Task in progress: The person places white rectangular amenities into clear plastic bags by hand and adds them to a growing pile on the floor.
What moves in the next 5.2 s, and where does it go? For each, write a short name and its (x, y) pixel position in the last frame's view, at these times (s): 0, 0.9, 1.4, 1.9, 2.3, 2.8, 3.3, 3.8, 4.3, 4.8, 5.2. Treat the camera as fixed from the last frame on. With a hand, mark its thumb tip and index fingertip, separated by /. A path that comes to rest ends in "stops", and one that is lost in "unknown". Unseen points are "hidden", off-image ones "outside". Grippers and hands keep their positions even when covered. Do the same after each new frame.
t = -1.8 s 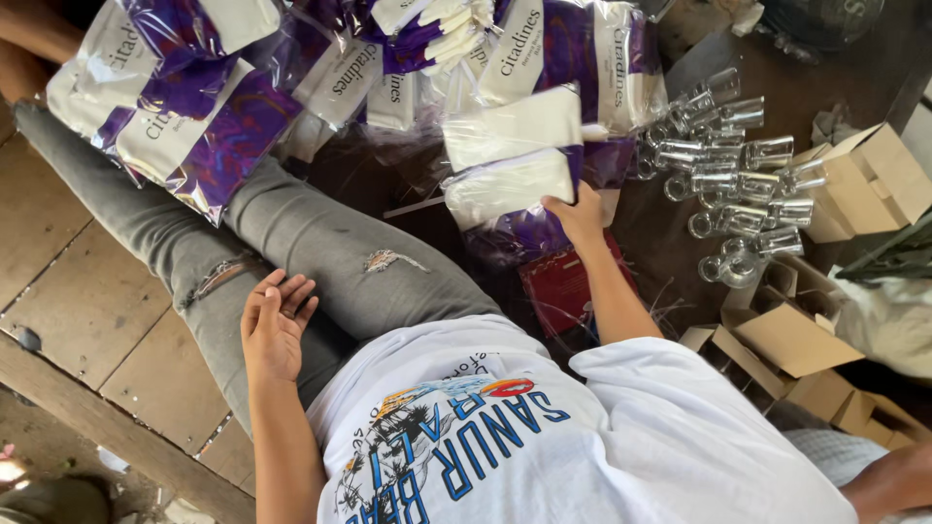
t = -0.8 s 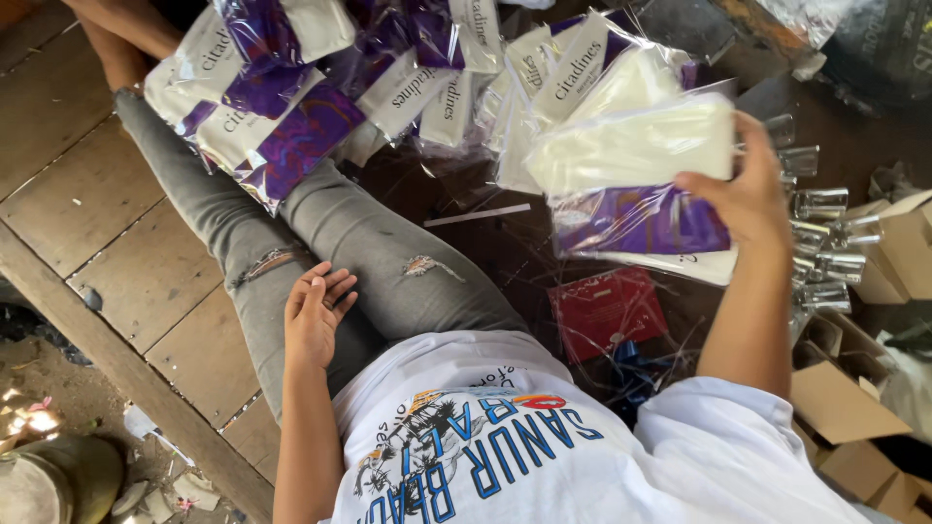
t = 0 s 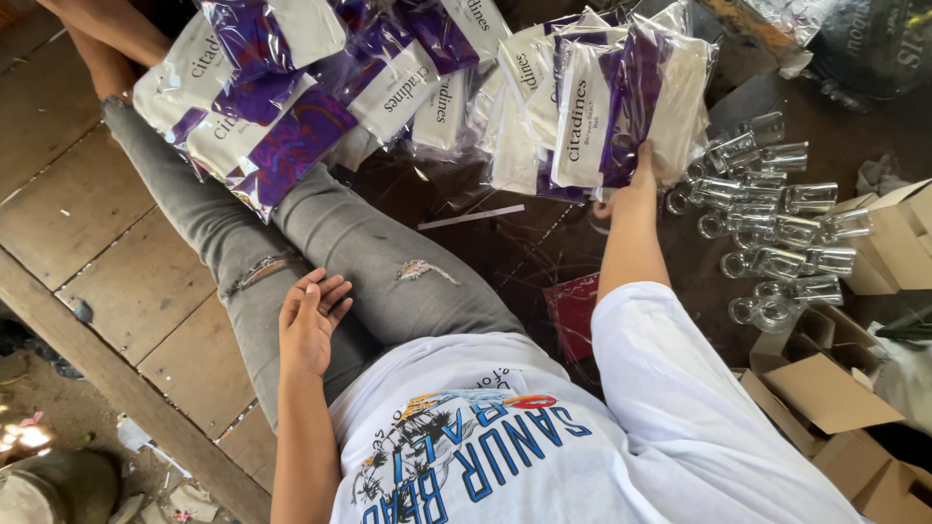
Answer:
stack of bagged purple and white pouches: (629, 114) (639, 105) (603, 270) (633, 283) stops
bagged purple and white pouch: (274, 32) (274, 32) (274, 32) (274, 32) (274, 32) (324, 148) (364, 194) (415, 170) (622, 134) (631, 171) (631, 171)
bagged purple and white pouch: hidden hidden hidden hidden hidden (242, 193) (285, 216) (302, 206) (306, 201) (305, 207) (490, 134)
bagged purple and white pouch: (269, 143) (269, 143) (269, 143) (269, 143) (269, 143) (296, 239) (306, 262) (312, 263) (295, 266) (292, 266) (297, 248)
left hand: (311, 286)/(320, 272) (310, 288)/(319, 274) (312, 286)/(320, 272) (311, 287)/(320, 272) (306, 295)/(315, 283) (262, 297)/(273, 275) (303, 278)/(282, 279) (300, 279)/(265, 277) (290, 284)/(269, 278) (314, 279)/(285, 274) (316, 278)/(296, 265)
right hand: (652, 133)/(632, 174) (656, 139)/(641, 146) (651, 276)/(699, 276) (495, 168)/(515, 125) (308, 111)/(218, 85) (320, 249)/(288, 238) (337, 334)/(309, 331) (420, 184)/(417, 189) (552, 192)/(574, 156) (359, 215)/(320, 201) (510, 181)/(524, 153)

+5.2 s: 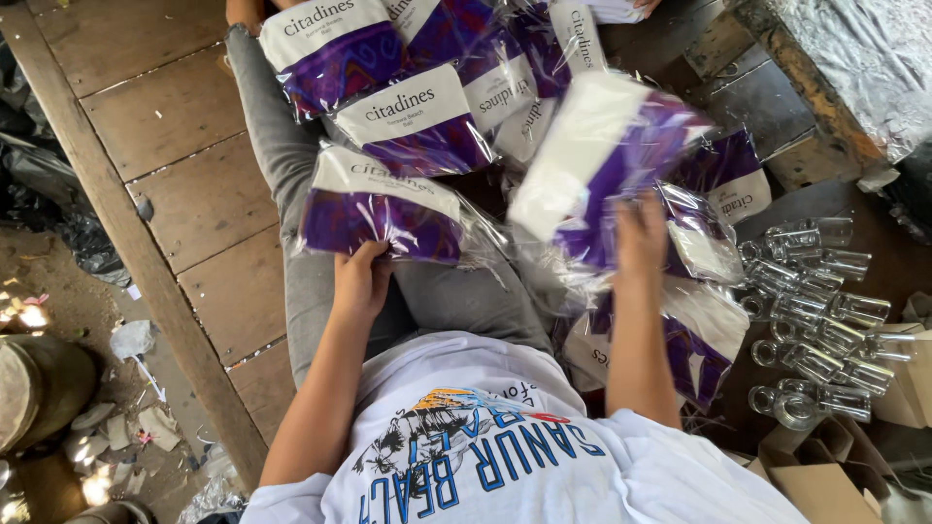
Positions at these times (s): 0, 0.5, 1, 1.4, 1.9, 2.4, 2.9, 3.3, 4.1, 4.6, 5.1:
bagged purple and white pouch: (604, 157) (789, 165) (464, 246) (439, 192) (426, 196) (421, 176) (425, 189) (428, 187) (424, 188) (424, 181) (422, 180)
bagged purple and white pouch: (386, 208) (430, 99) (443, 95) stops
left hand: (386, 243)/(371, 225) (426, 147)/(397, 132) (409, 274)/(404, 254) (418, 277)/(372, 202) (415, 268)/(395, 249) (418, 272)/(392, 242) (411, 285)/(407, 254) (409, 284)/(402, 250) (413, 285)/(402, 247) (422, 304)/(377, 259) (409, 300)/(388, 272)
right hand: (610, 205)/(629, 184) (785, 249)/(795, 236) (533, 239)/(501, 256) (509, 224)/(505, 197) (483, 244)/(496, 216) (491, 235)/(501, 212) (510, 253)/(497, 230) (500, 239)/(493, 204) (502, 270)/(496, 253) (518, 258)/(523, 215) (422, 301)/(428, 304)

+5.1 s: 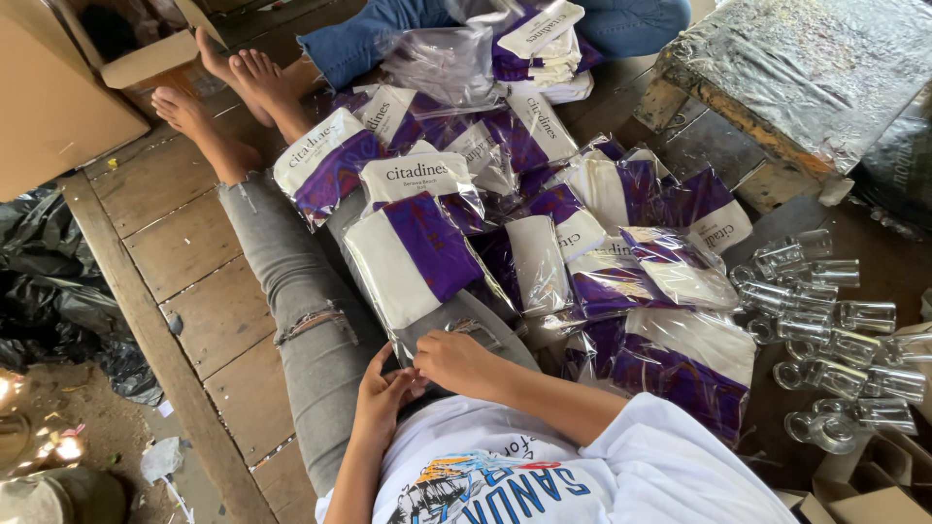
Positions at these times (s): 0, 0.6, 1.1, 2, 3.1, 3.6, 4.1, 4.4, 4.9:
left hand: (410, 370)/(390, 347) (408, 364)/(412, 367) (410, 368)/(417, 371) (405, 370)/(408, 374) (415, 365)/(422, 376) (368, 348)/(363, 325) (401, 360)/(393, 306) (401, 351)/(398, 329) (410, 345)/(410, 343)
right hand: (422, 369)/(429, 371) (424, 393)/(436, 388) (435, 346)/(436, 345) (416, 380)/(420, 378) (687, 276)/(715, 250) (679, 214)/(698, 229) (550, 257)/(540, 229) (495, 289)/(481, 289) (492, 314)/(481, 307)

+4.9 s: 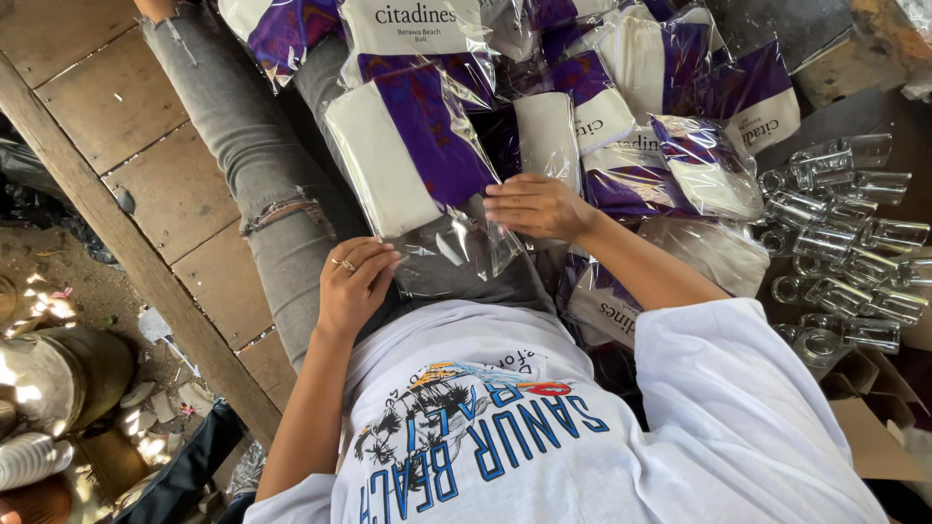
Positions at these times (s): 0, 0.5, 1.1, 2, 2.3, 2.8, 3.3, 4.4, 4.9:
bagged purple and white pouch: (411, 150) (421, 170) (423, 169) (421, 171) (419, 172) (419, 172) (428, 191) (681, 207) (681, 207)
bagged purple and white pouch: (418, 41) (418, 41) (418, 41) (418, 41) (418, 41) (418, 41) (418, 41) (424, 55) (541, 85)
left hand: (400, 256)/(401, 254) (376, 247)/(372, 251) (392, 226)/(384, 230) (367, 197)/(370, 206) (369, 200)/(365, 209) (376, 195)/(364, 203) (368, 210)/(382, 211) (355, 214)/(369, 201) (353, 218)/(351, 201)
right hand: (498, 225)/(484, 216) (509, 214)/(495, 214) (503, 190)/(495, 210) (503, 172)/(497, 188) (496, 170)/(490, 191) (472, 178)/(487, 184) (496, 178)/(505, 179) (477, 94)/(503, 117) (565, 34)/(593, 3)

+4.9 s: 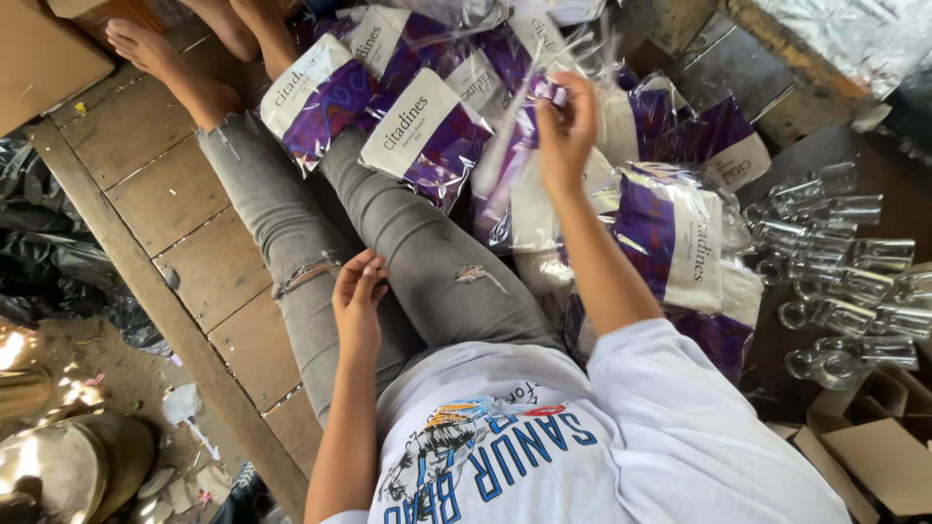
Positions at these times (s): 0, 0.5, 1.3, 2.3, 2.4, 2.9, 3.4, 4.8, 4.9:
bagged purple and white pouch: (524, 146) (524, 259) (388, 196) (376, 212) (376, 213) (375, 211) (395, 200) (389, 222) (394, 229)
left hand: (371, 268)/(369, 255) (435, 245)/(412, 196) (390, 301)/(397, 300) (396, 323)/(398, 340) (399, 325)/(400, 341) (404, 298)/(399, 302) (426, 303)/(420, 309) (383, 318)/(387, 318) (375, 321)/(380, 318)
right hand: (535, 103)/(554, 79) (590, 222)/(617, 108) (494, 216)/(474, 216) (406, 328)/(409, 325) (411, 327)/(415, 328) (419, 318)/(428, 316) (691, 224)/(704, 221) (496, 279)/(482, 274) (496, 282)/(483, 279)

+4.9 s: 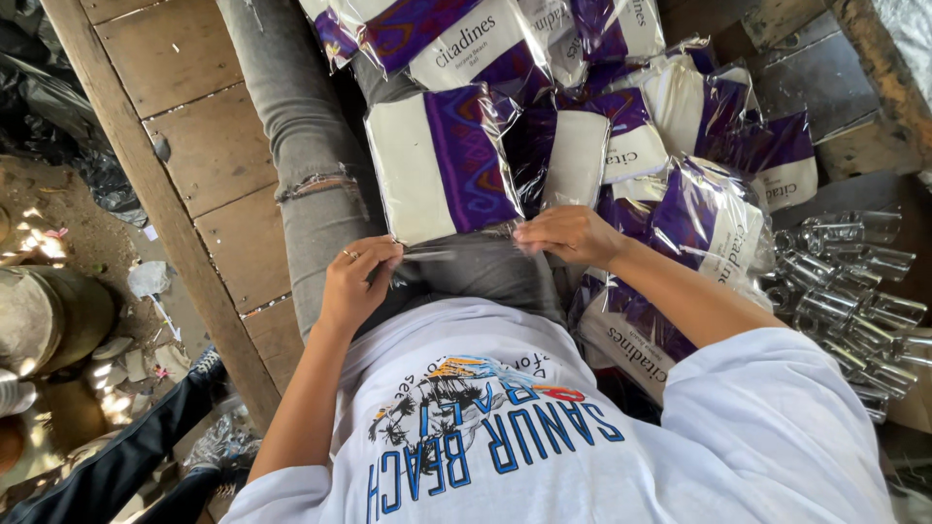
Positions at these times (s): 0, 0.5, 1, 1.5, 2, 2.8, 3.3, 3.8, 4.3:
bagged purple and white pouch: (441, 163) (448, 172) (453, 174) (449, 170) (443, 181) (250, 22) (675, 147) (809, 256) (741, 222)
bagged purple and white pouch: (408, 17) (408, 17) (408, 17) (408, 17) (408, 17) (408, 17) (408, 17) (408, 17) outside
left hand: (393, 257)/(399, 256) (394, 220)/(394, 230) (387, 215)/(384, 221) (416, 191)/(416, 197) (406, 200)/(415, 204) (336, 193)/(346, 187) (369, 193)/(381, 192) (357, 190)/(371, 179) (361, 195)/(373, 182)
right hand: (531, 249)/(517, 242) (524, 194)/(521, 218) (505, 187)/(513, 209) (447, 224)/(425, 185) (499, 209)/(524, 156) outside (774, 148)/(687, 129) (714, 227)/(749, 224) (390, 68)/(409, 47)

